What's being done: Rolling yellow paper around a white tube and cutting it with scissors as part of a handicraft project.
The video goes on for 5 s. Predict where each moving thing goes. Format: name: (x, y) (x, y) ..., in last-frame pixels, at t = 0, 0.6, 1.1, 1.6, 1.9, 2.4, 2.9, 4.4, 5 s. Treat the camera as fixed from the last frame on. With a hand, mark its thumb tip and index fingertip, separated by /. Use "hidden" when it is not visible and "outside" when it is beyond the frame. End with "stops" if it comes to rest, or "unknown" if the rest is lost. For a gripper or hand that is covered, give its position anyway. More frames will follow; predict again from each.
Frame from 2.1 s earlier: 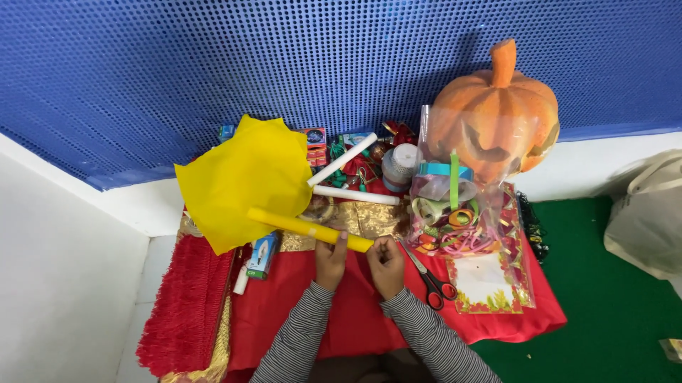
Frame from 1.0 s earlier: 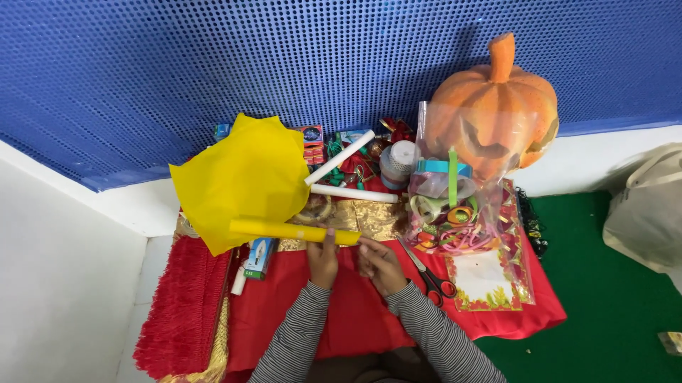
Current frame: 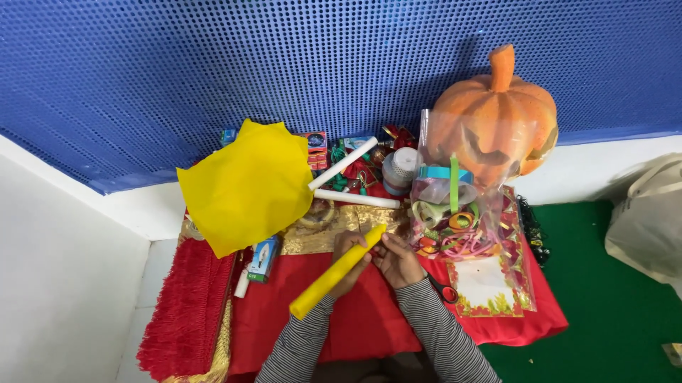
yellow paper-wrapped tube: (340, 270) (348, 281) (357, 286) (365, 295) (372, 299) (381, 302) (357, 294) (364, 290) (365, 285)
left hand: (368, 252)/(361, 245) (381, 264)/(371, 253) (383, 265)/(377, 257) (379, 267)/(384, 261) (374, 261)/(382, 251) (367, 243)/(382, 259) (378, 261)/(380, 271) (370, 253)/(383, 260) (369, 254)/(378, 251)
right hand: (381, 235)/(380, 232) (388, 231)/(382, 229) (390, 230)/(384, 228) (393, 232)/(384, 232) (395, 232)/(383, 229) (398, 234)/(385, 232) (395, 236)/(383, 235) (388, 241)/(386, 229) (419, 249)/(413, 239)

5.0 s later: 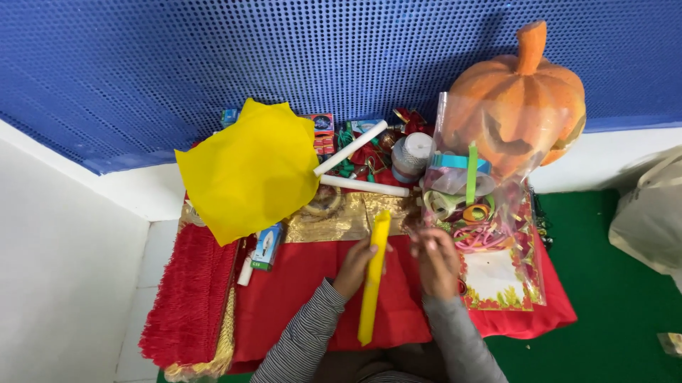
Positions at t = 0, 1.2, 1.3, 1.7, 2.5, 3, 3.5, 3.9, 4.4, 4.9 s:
yellow paper-wrapped tube: (374, 277) (406, 289) (403, 290) (399, 276) (381, 275) (382, 280) (380, 279) (380, 282) (382, 281) (411, 278)
black and red scissors: (445, 284) (445, 284) (445, 284) (445, 284) (458, 290) (501, 355) (496, 349) (474, 340) (516, 348) (522, 333)
left hand: (379, 246)/(388, 242) (407, 299)/(414, 280) (403, 301)/(407, 279) (399, 289)/(402, 270) (413, 290)/(404, 268) (418, 302)/(398, 276) (418, 303)/(396, 279) (430, 310)/(398, 286) (427, 303)/(399, 279) (410, 286)/(413, 270)
right hand: (431, 242)/(425, 231) (426, 308)/(421, 294) (426, 307)/(418, 294) (455, 288)/(460, 269) (466, 309)/(454, 281) (520, 380)/(510, 349) (501, 370)/(497, 347) (471, 351)/(473, 337) (532, 352)/(521, 338) (552, 334)/(523, 317)

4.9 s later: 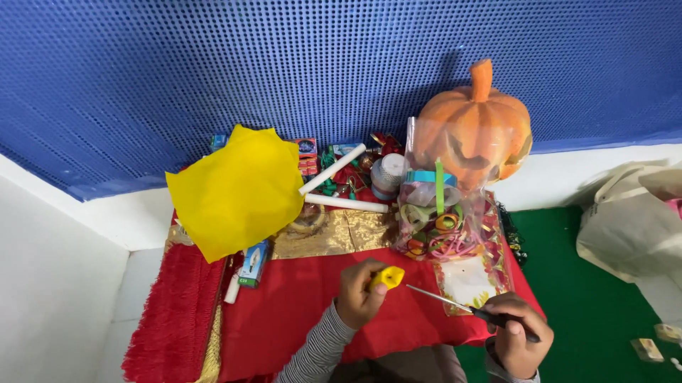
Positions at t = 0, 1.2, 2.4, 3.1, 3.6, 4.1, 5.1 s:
yellow paper-wrapped tube: (386, 279) (389, 290) (393, 305) (376, 313) (372, 318) (379, 307) (379, 313)
black and red scissors: (481, 314) (399, 285) stops
left hand: (384, 284)/(388, 272) (382, 290)/(383, 279) (404, 312)/(399, 304) (383, 311)/(380, 300) (391, 320)/(379, 311) (390, 304)/(376, 301) (384, 306)/(376, 308)
right hand: (509, 318)/(487, 308) (392, 303)/(401, 283) (411, 300)/(397, 284) (394, 308)/(391, 303) (390, 317)/(395, 317) (393, 312)/(393, 304) (396, 312)/(400, 306)

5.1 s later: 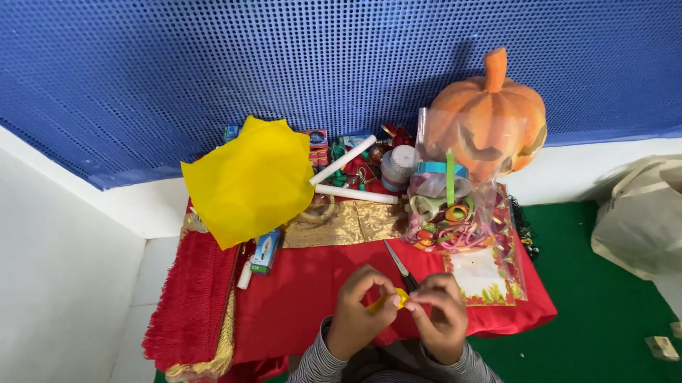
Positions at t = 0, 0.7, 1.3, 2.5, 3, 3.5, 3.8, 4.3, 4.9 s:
yellow paper-wrapped tube: (390, 301) (396, 293) (401, 307) (371, 306) (356, 303) (377, 312) (385, 313) (392, 319) (382, 309)
black and red scissors: (407, 277) (407, 277) (407, 277) (405, 275) (401, 301) (473, 265) (464, 281) (411, 288) (435, 309)
left hand: (395, 295)/(387, 296) (389, 278)/(399, 277) (399, 304)/(404, 291) (378, 309)/(368, 294) (338, 288)/(343, 274) (357, 307)/(393, 314) (371, 310)/(397, 313) (380, 319)/(391, 321) (369, 312)/(391, 313)
right hand: (407, 300)/(411, 295) (402, 302)/(407, 283) (409, 315)/(405, 301) (408, 280)/(392, 266) (407, 299)/(396, 289) (458, 273)/(456, 271) (447, 292)/(453, 287) (400, 304)/(401, 302) (414, 311)/(414, 304)

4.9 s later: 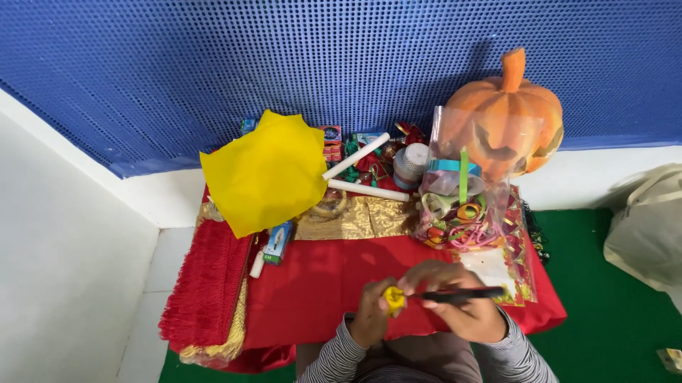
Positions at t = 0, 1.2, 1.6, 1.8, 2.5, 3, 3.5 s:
yellow paper-wrapped tube: (393, 301) (361, 278) (413, 303) (402, 306) (399, 289) (394, 301) (381, 305)
black and red scissors: (450, 297) (430, 295) (465, 284) (446, 290) (458, 294) (468, 328) (433, 353)
left hand: (381, 302)/(401, 306) (297, 249)/(308, 256) (340, 268)/(344, 257) (391, 290)/(405, 271) (400, 297)/(405, 285) (395, 317)/(397, 291) (404, 325)/(398, 293)
right hand: (428, 299)/(428, 293) (402, 296)/(415, 281) (432, 291)/(426, 271) (420, 300)/(409, 282) (425, 285)/(435, 263) (437, 321)/(442, 303) (405, 330)/(413, 308)

